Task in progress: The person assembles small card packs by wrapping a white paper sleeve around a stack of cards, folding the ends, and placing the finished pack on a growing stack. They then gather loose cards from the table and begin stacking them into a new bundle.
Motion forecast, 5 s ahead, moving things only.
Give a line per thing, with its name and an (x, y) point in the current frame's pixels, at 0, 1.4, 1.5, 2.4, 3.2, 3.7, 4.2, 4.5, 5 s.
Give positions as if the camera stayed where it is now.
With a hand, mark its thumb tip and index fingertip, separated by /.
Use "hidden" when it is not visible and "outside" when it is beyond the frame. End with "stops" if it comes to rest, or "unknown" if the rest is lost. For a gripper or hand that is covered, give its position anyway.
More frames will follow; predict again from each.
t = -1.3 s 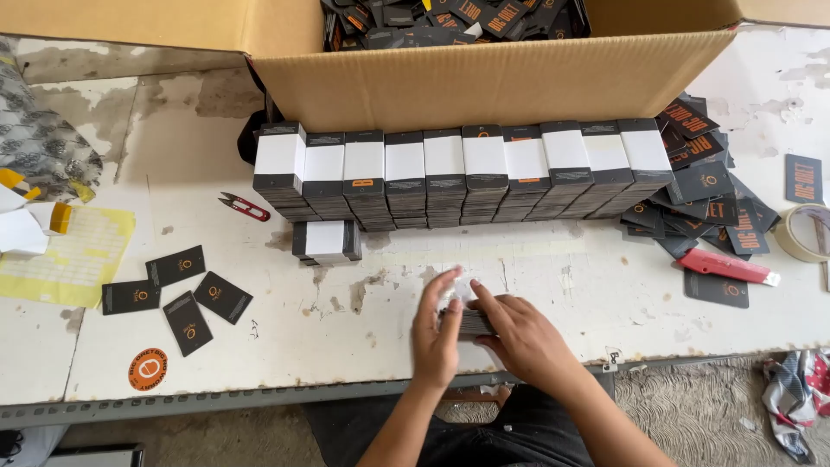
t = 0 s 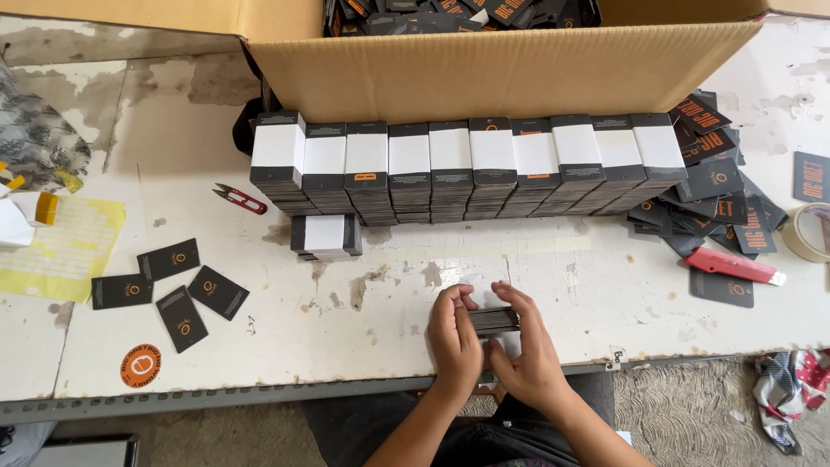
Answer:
stack of black cards: (490, 319) (483, 318) (485, 319) (489, 303) (488, 306) (487, 306) (488, 304) (488, 307) (484, 301)
left hand: (456, 301)/(470, 290) (464, 332)/(460, 301) (463, 333)/(462, 299) (475, 319)/(464, 292) (467, 317)/(454, 282) (467, 320)/(446, 283) (467, 319)/(457, 288) (456, 322)/(454, 287) (439, 314)/(457, 287)
right hand: (499, 341)/(497, 292) (506, 325)/(502, 300) (509, 327)/(502, 300) (493, 321)/(515, 265) (499, 313)/(506, 286) (498, 313)/(504, 285) (497, 315)/(510, 268) (502, 313)/(503, 285) (499, 308)/(502, 281)

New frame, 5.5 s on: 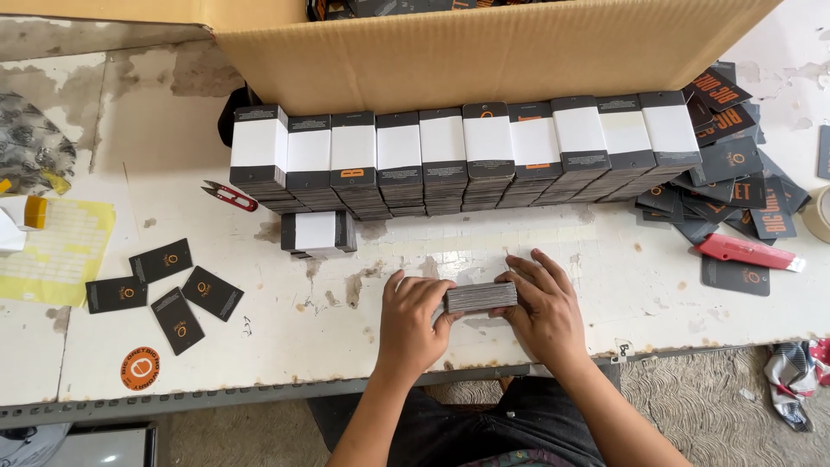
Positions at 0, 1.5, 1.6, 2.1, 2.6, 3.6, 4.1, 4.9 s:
stack of black cards: (481, 297) (484, 293) (487, 293) (484, 294) (454, 296) (436, 282) (441, 283) (461, 286)
roll of masking tape: (818, 214) (818, 214) (818, 214) (818, 214) (818, 214) (818, 214) (792, 235) (800, 234)
pile of white paper strips: hidden hidden outside outside outside outside (828, 301) (827, 252)
left hand: (465, 315)/(452, 285) (457, 305)/(460, 302) (466, 301)/(468, 303) (473, 311)/(468, 281) (453, 309)/(443, 289) (436, 300)/(425, 277) (440, 301)/(430, 273) (462, 302)/(450, 277)
right hand: (490, 307)/(499, 281) (494, 315)/(488, 276) (497, 318)/(488, 279) (754, 299)/(745, 293) outside outside (824, 284)/outside outside

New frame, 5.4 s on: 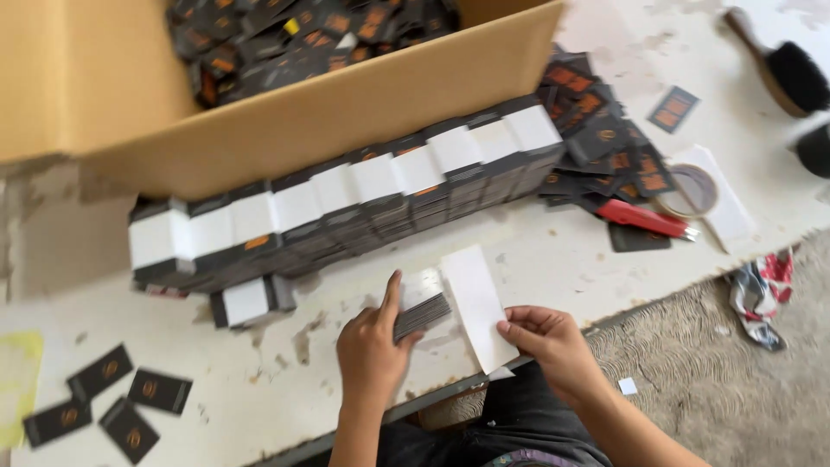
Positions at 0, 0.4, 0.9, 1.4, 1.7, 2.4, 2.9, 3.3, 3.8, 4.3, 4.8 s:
white paper sleeve: (479, 309) (430, 336) (422, 334) (425, 337) (420, 337) (421, 339) (423, 326) (423, 327) (423, 327) (427, 342) (429, 344)
left hand: (426, 331)/(393, 274) (391, 333)/(399, 277) (388, 333)/(386, 271) (386, 333)/(396, 281) (391, 334)/(388, 282) (402, 341)/(392, 303) (407, 340)/(398, 311) (404, 333)/(400, 310) (402, 331)/(398, 309) (401, 331)/(397, 313) (407, 327)/(394, 311)
right hand: (501, 328)/(499, 319) (453, 353)/(453, 342) (436, 333)/(447, 322) (434, 327)/(447, 323) (432, 333)/(421, 310) (436, 331)/(412, 307) (434, 330)/(450, 301) (440, 327)/(456, 316) (440, 328)/(455, 322) (443, 333)/(460, 327) (434, 339)/(468, 335)

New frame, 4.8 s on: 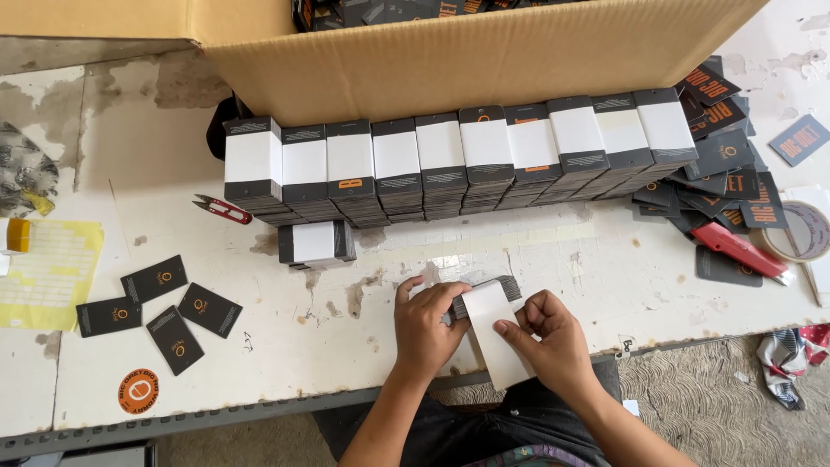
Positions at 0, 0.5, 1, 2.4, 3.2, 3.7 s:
stack of black cards: (485, 298) (485, 298) (484, 298) (490, 291) (498, 327) (501, 347)
white paper sleeve: (495, 328) (488, 311) (487, 306) (494, 303) (501, 336) (501, 363)
left hand: (475, 306)/(467, 288) (465, 311)/(467, 289) (470, 312)/(470, 288) (482, 299)/(466, 280) (481, 335)/(488, 325) (482, 355)/(507, 335)
right hand: (500, 324)/(538, 328) (491, 323)/(528, 317) (487, 312)/(501, 268) (522, 340)/(543, 299) (532, 326)/(537, 322) (523, 354)/(530, 349)

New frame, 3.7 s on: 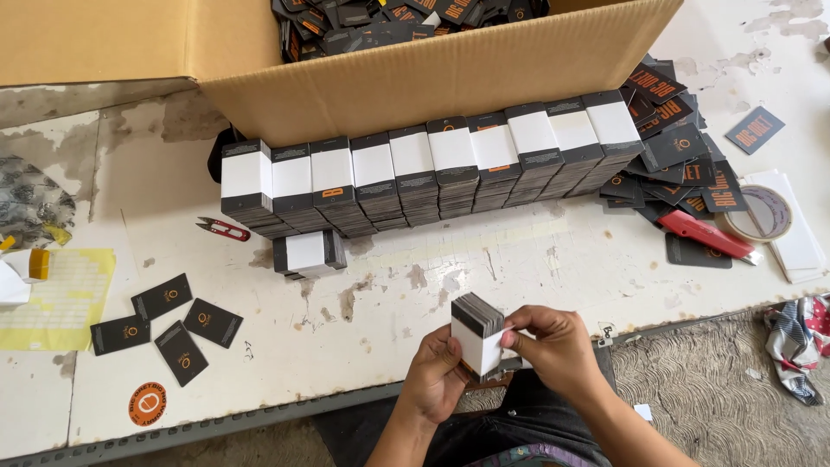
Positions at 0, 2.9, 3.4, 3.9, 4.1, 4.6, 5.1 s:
stack of black cards: (477, 333) (459, 366) (456, 366) (479, 374) (479, 357) (481, 322) (480, 318)
white paper sleeve: (479, 348) (469, 379) (465, 379) (474, 394) (472, 360) (478, 321) (483, 320)
right hand: (499, 338)/(505, 334) (471, 389)/(479, 380) (468, 387)/(470, 372) (476, 389)/(462, 322) (481, 362)/(480, 321) (483, 316)/(488, 296) (492, 316)/(488, 290)

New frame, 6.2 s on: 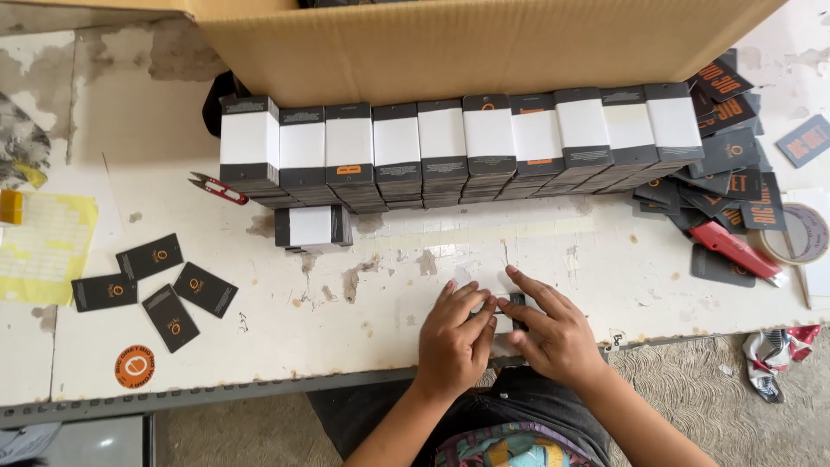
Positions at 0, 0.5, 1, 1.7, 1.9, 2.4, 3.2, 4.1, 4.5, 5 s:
left hand: (493, 317)/(496, 299) (496, 316)/(492, 316) (497, 313)/(491, 321) (496, 324)/(493, 309) stops
right hand: (509, 337)/(501, 304) (493, 330)/(495, 314) (493, 332)/(493, 314) (497, 328)/(493, 312) (511, 311)/(514, 314) (598, 226)/(594, 220) (602, 224)/(594, 218) (602, 223)/(597, 223) (602, 227)/(594, 222) (600, 219)/(593, 220)

